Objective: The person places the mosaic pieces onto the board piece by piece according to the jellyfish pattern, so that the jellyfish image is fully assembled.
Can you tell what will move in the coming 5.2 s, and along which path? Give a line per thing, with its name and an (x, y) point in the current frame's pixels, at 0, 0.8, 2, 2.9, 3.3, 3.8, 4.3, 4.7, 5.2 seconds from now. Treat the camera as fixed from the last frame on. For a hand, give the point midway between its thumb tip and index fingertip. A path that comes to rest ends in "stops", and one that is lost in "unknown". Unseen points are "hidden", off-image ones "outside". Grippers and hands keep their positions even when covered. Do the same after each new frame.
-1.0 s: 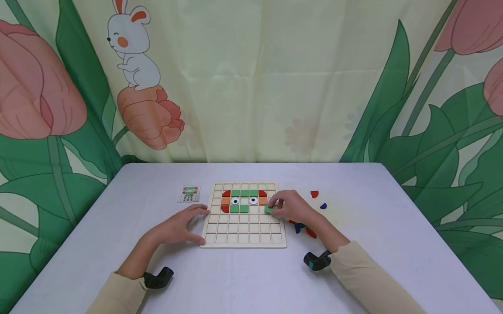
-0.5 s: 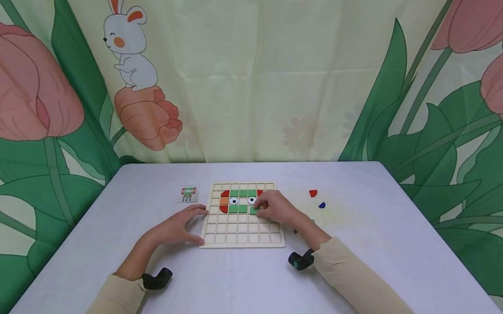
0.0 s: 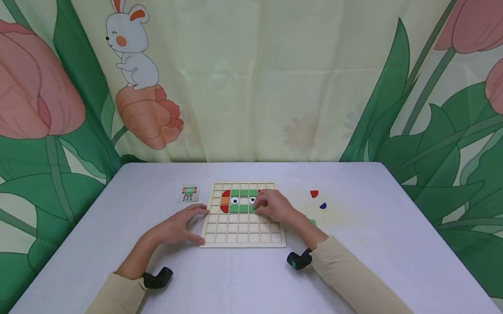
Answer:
red quarter-circle tile: (292, 221) (292, 221) (292, 219) (294, 207) (293, 207) (293, 207) (292, 207) (290, 207) (273, 208)
right hand: (257, 212) (276, 205) (293, 220) (292, 210) (292, 210) (292, 209) (292, 211) (289, 210) (272, 212)

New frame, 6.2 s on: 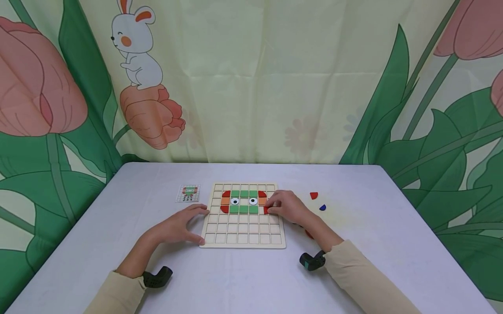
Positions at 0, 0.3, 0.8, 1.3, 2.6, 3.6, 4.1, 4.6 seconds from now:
right hand: (268, 210) (264, 211) (265, 209) (278, 207) (303, 204) (315, 198) (307, 201) (309, 200)

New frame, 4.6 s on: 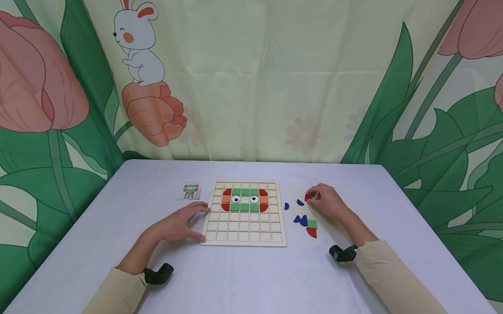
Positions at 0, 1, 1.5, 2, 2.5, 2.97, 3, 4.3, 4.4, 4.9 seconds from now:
red quarter-circle tile: (308, 197) (301, 199) (279, 206) (259, 213) (257, 217) stops
right hand: (310, 199) (302, 202) (279, 209) (260, 218) (259, 218) (257, 218) (257, 218) (308, 223) (311, 225) (314, 226)

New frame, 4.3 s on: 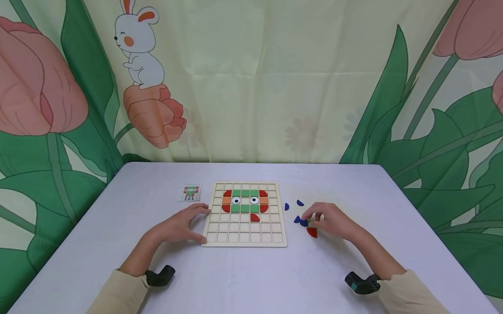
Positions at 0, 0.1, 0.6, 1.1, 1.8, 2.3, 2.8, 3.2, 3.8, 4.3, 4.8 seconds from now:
green square tile: (311, 224) (312, 223) (312, 225) (311, 222) (289, 216) (274, 215) (257, 216) (247, 216) stops
right hand: (308, 223) (311, 225) (314, 226) (314, 226) (293, 218) (275, 217) (259, 218) (249, 218) (248, 219) (273, 210) (304, 220)

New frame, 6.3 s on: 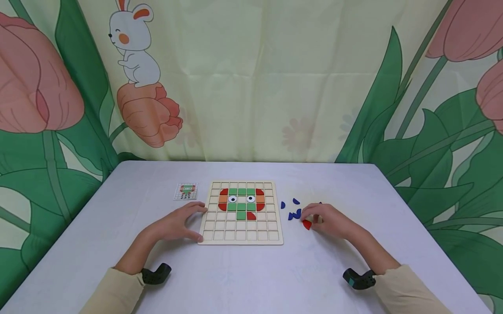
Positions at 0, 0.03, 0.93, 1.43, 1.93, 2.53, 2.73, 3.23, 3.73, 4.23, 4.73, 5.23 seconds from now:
red quarter-circle tile: (307, 224) (306, 224) (290, 220) (268, 216) (252, 217) (240, 216) (235, 216) stops
right hand: (308, 225) (308, 225) (292, 222) (270, 218) (254, 219) (243, 219) (239, 219) (233, 219) (234, 219) (248, 216) (268, 210) (289, 202)

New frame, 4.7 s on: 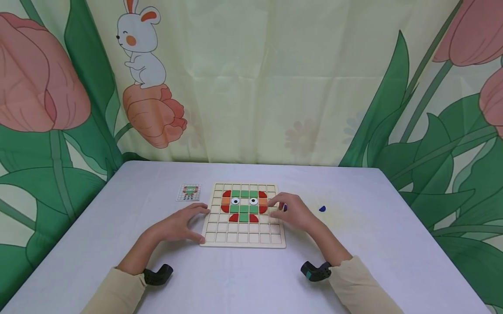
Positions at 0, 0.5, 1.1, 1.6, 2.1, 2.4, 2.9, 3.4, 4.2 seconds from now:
blue semicircle tile: (298, 204) (298, 204) (298, 204) (297, 207) (298, 207) (297, 205) (297, 205) (283, 210) (255, 226)
right hand: (271, 212) (292, 205) (304, 204) (302, 206) (297, 206) (297, 205) (298, 206) (281, 212) (253, 230)

